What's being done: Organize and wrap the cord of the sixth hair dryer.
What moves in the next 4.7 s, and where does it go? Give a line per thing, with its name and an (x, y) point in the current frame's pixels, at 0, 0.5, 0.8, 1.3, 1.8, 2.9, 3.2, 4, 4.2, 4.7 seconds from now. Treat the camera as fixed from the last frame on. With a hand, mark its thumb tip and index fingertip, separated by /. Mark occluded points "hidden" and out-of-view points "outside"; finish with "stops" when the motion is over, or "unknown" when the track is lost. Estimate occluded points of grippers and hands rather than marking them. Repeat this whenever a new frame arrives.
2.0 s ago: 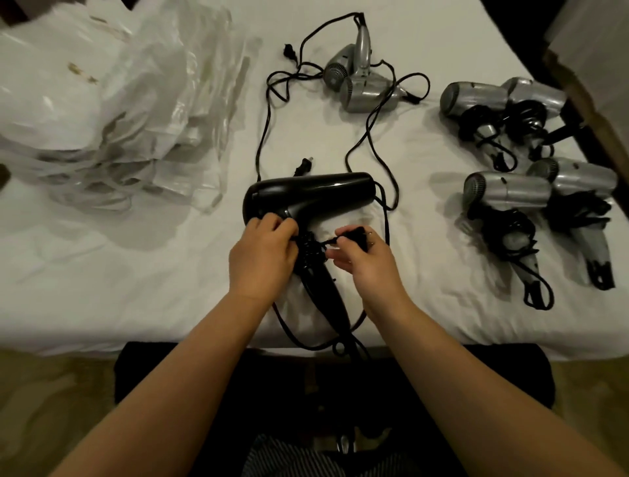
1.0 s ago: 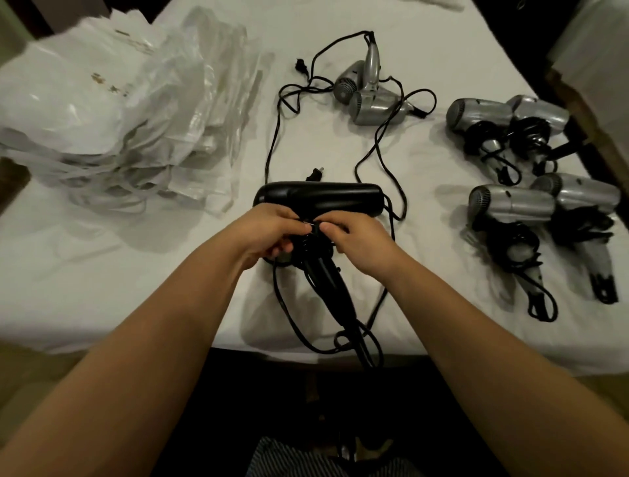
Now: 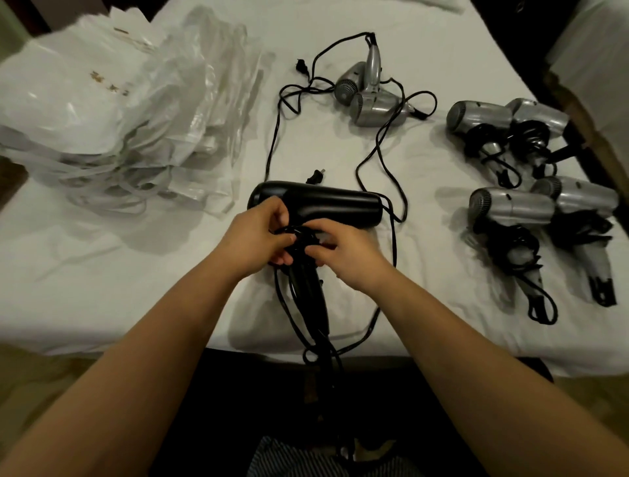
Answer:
black hair dryer: (303, 220) (297, 217) (297, 205) (300, 208) (302, 202) (430, 168) (412, 169) (426, 158) (431, 154) (424, 162)
left hand: (289, 234)/(286, 228) (299, 221)/(298, 239) (308, 208)/(304, 226) (293, 207)/(283, 212) (273, 180)/(263, 181) (430, 180)/(436, 177) (419, 178)/(412, 175) (372, 138)/(367, 131) (374, 113)/(355, 107) (387, 84)/(351, 110)
right hand: (302, 245)/(297, 224) (310, 235)/(317, 227) (311, 229)/(311, 216) (307, 264)/(324, 213) (302, 241)/(313, 241) (443, 208)/(454, 180) (428, 192)/(434, 176) (399, 169)/(401, 154) (391, 139)/(389, 126) (390, 121)/(387, 106)

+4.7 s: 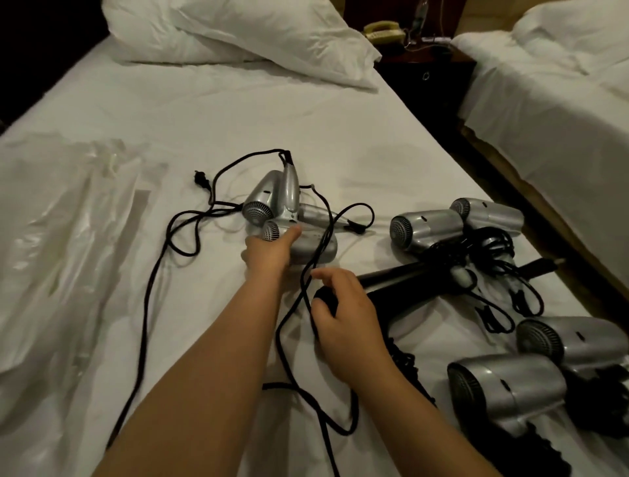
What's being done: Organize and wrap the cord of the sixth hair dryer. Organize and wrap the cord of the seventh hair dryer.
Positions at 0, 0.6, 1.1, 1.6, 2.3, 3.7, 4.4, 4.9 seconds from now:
silver hair dryer: (297, 236) outside outside outside hidden hidden outside hidden
left hand: (304, 217)/(267, 237) outside outside/(164, 463) (80, 404)/(130, 399) unknown
right hand: (314, 292)/(306, 268) (200, 458)/(193, 329) outside outside/(211, 466) outside unknown

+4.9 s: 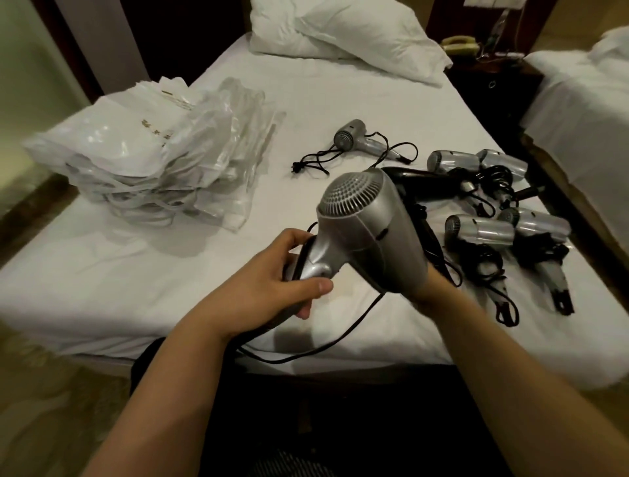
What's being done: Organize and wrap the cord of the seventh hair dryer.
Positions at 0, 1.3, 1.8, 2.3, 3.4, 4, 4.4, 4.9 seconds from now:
silver hair dryer: (359, 236) (392, 270) (368, 254) (345, 264) (362, 205) (360, 252) (365, 264) (383, 256)
left hand: (336, 286)/(323, 248) (356, 308)/(354, 255) (340, 295)/(343, 256) (313, 292)/(333, 250) (335, 245)/(325, 213) (336, 280)/(327, 239) (338, 287)/(323, 250) (344, 273)/(346, 242)

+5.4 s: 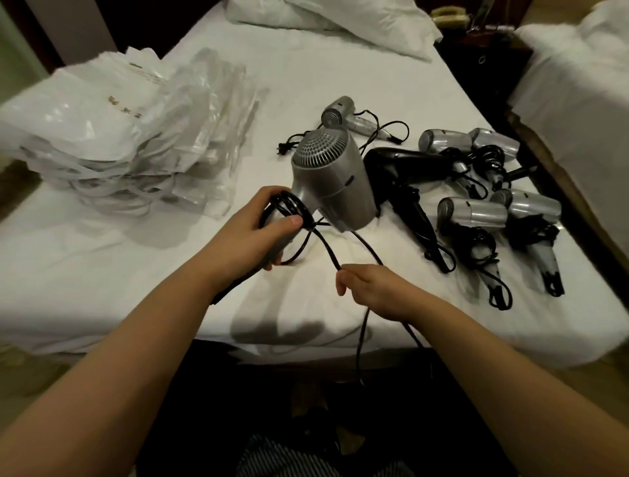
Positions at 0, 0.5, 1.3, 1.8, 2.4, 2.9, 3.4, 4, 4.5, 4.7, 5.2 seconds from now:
silver hair dryer: (324, 185) (333, 232) (397, 209) (353, 198) (309, 147) (277, 131) (278, 157) (397, 274) (324, 176) (294, 195) (366, 315)
left hand: (306, 220)/(303, 198) (307, 258)/(305, 210) (355, 255)/(358, 200) (318, 245)/(309, 200) (280, 207)/(264, 159) (265, 195)/(240, 155) (263, 209)/(242, 183) (303, 306)/(343, 245) (280, 230)/(266, 202) (250, 232)/(242, 206) (295, 299)/(313, 276)
right hand: (336, 270)/(342, 296) (353, 250)/(356, 259) (361, 253)/(358, 269) (340, 273)/(315, 276) (348, 230)/(340, 219) (416, 195)/(396, 189) (305, 325)/(315, 314) (356, 161)/(366, 176) (297, 275)/(306, 280) (300, 279)/(315, 290) (320, 207)/(356, 206)

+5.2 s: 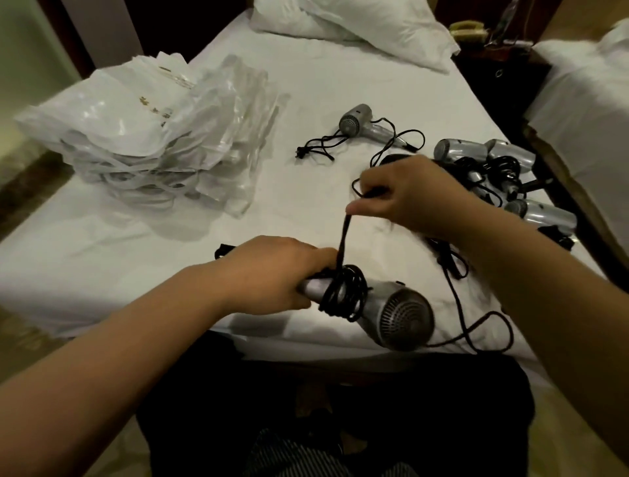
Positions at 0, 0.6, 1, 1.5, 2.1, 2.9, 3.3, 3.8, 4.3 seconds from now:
silver hair dryer: (381, 310) (381, 224) (361, 247) (367, 286) (388, 228) (352, 255) (414, 282) (367, 194) (355, 242)
left hand: (313, 291)/(331, 270) (331, 269)/(330, 225) (315, 265)/(315, 227) (314, 277)/(333, 237) (335, 278)/(345, 228) (299, 259)/(315, 209) (336, 312)/(354, 231) (325, 253)/(323, 191) (307, 253)/(322, 205)
right hand: (342, 204)/(376, 204) (343, 269)/(354, 302) (343, 315)/(353, 316) (358, 240)/(367, 241) (345, 275)/(343, 311) (365, 225)/(364, 229) (350, 207)/(377, 220) (337, 265)/(333, 295) (348, 269)/(353, 268)

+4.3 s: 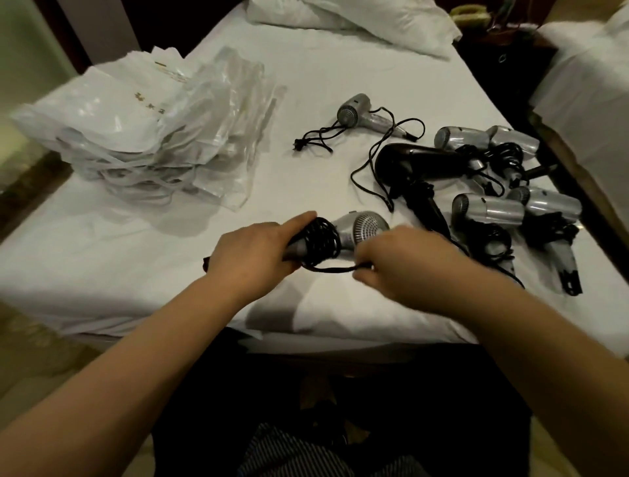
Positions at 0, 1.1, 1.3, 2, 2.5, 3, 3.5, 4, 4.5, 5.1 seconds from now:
silver hair dryer: (352, 233) (370, 204) (340, 193) (342, 240) (345, 245) (328, 237) stops
left hand: (303, 245)/(317, 196) (316, 254)/(324, 224) (308, 243)/(302, 199) (319, 290)/(308, 250) (316, 291)/(308, 251) (334, 286)/(330, 256) (323, 279)/(330, 264) (328, 279)/(311, 270) (319, 265)/(317, 259) (341, 247)/(341, 257)
right hand: (344, 260)/(350, 259) (342, 264)/(337, 289) (339, 289)/(335, 308) (346, 302)/(343, 316) (339, 281)/(338, 273) (340, 297)/(339, 271) (362, 308)/(358, 283) (372, 264)/(369, 255) (356, 269)/(355, 260) (345, 262)/(337, 239)

